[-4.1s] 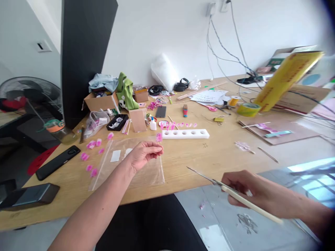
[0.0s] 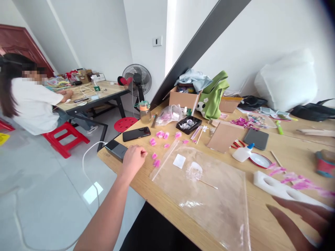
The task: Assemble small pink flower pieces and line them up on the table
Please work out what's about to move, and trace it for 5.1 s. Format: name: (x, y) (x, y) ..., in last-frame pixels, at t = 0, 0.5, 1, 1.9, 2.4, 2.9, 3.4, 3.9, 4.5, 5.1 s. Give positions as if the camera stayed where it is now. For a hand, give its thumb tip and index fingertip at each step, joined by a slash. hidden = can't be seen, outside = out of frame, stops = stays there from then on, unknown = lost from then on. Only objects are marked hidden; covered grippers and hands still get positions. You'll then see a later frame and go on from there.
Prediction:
small pink flower piece: (154, 155) (154, 155) (155, 148) (236, 150) (224, 152) (228, 156) (236, 167) (235, 168) (233, 168) (229, 168)
left hand: (145, 153)/(146, 157) (150, 161)/(149, 164) (151, 154)/(149, 157) (245, 165)/(236, 166) (234, 161)/(229, 164) (232, 164)/(228, 165) (241, 174)/(235, 176) (241, 175)/(235, 177) (240, 169)/(236, 170) (233, 165)/(229, 169)

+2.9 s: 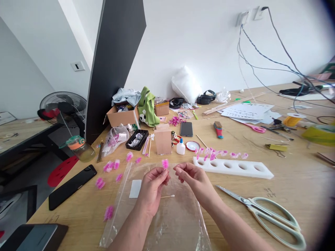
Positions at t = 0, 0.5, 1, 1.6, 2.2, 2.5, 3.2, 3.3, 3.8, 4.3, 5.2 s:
small pink flower piece: (165, 164) (173, 170) (174, 171) (172, 173) (170, 174) (172, 174) (176, 178) (176, 178) (176, 177) (175, 180) hidden
left hand: (168, 172)/(167, 173) (176, 178)/(174, 181) (177, 179)/(174, 183) (174, 173)/(174, 174) (169, 172)/(169, 177) (171, 174)/(171, 178) (176, 178)/(176, 181) (176, 178)/(176, 180) (175, 177)/(176, 181) (175, 176)/(175, 182) (174, 176)/(176, 191)
right hand: (176, 168)/(175, 172) (177, 167)/(174, 166) (177, 169)/(178, 172) (175, 172)/(177, 176) (177, 168)/(176, 176) (173, 175)/(175, 184) (169, 178)/(177, 184) (168, 178)/(176, 182) (173, 177)/(177, 186) (176, 174)/(179, 187) (176, 176)/(176, 191)

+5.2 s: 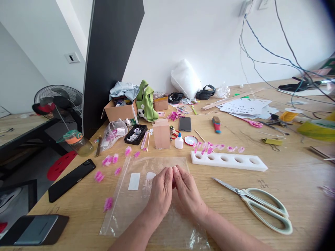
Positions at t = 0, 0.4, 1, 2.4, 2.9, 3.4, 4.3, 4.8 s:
small pink flower piece: hidden hidden hidden (170, 176) (172, 177) (174, 171) (175, 168) (175, 167)
left hand: (172, 169)/(173, 183) (170, 170)/(174, 184) (169, 170)/(172, 183) (164, 165)/(167, 182) (169, 169)/(170, 182) (164, 167)/(169, 165) (167, 171)/(173, 166) (169, 169)/(171, 170)
right hand: (174, 168)/(174, 183) (172, 170)/(174, 184) (172, 170)/(175, 184) (170, 169)/(172, 183) (173, 167)/(175, 182) (176, 161)/(179, 176) (177, 159)/(179, 172) (182, 157)/(181, 174)

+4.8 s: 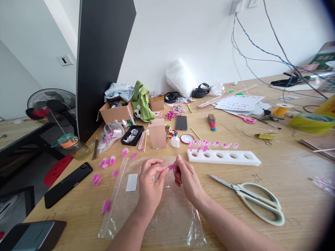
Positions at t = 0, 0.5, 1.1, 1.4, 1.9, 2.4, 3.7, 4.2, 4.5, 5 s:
small pink flower piece: (171, 167) (164, 164) (166, 165) (167, 164) (166, 165) (165, 165) (166, 164) (165, 166) (163, 169) (163, 171)
left hand: (165, 169)/(167, 169) (159, 164)/(157, 164) (162, 165)/(160, 166) (156, 161)/(156, 160) (162, 166)/(163, 167) (162, 166)/(162, 167) (163, 167)/(163, 169) (164, 172)/(162, 160) (164, 173)/(164, 167) (161, 169)/(162, 171)
right hand: (177, 156)/(177, 172) (174, 157)/(170, 168) (165, 166)/(168, 170) (167, 165)/(171, 168) (166, 166)/(170, 170) (167, 167)/(167, 169) (164, 167)/(166, 172) (164, 167)/(164, 172) (162, 171)/(162, 175) (160, 172)/(163, 178)

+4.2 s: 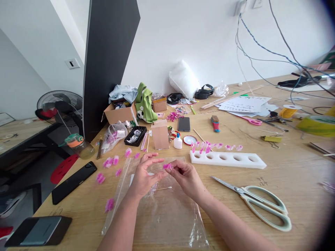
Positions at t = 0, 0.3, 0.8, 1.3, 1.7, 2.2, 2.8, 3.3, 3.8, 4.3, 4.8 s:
left hand: (167, 173)/(164, 161) (167, 173)/(166, 168) (164, 170)/(164, 172) (163, 170)/(163, 172) (164, 171)/(163, 174) (165, 169)/(163, 165) (167, 168)/(166, 163) (165, 165)/(166, 165) (168, 170)/(167, 171) (167, 169)/(169, 172) (168, 171)/(168, 175)
right hand: (167, 168)/(166, 172) (165, 172)/(164, 176) (163, 172)/(165, 179) (163, 171)/(164, 173) (163, 173)/(165, 178) (166, 173)/(169, 174) (172, 163)/(171, 165) (170, 165)/(169, 168) (172, 162)/(176, 173) (170, 166)/(173, 173) (168, 166)/(173, 173)

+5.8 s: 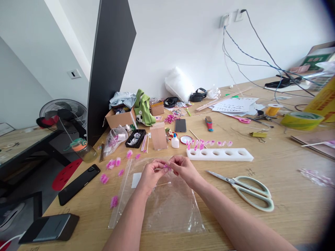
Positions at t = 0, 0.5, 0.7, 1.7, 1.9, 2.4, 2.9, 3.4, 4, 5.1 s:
small pink flower piece: (166, 168) (166, 168) (166, 167) (166, 164) (167, 166) (168, 162) (169, 162) (167, 159) stops
left hand: (169, 168)/(169, 170) (169, 169)/(169, 171) (169, 169)/(169, 171) (164, 164)/(164, 166) (165, 165)/(165, 167) (155, 157)/(154, 152) (159, 163)/(164, 164) (159, 162)/(162, 162) (161, 165)/(163, 169) (167, 165)/(165, 168)

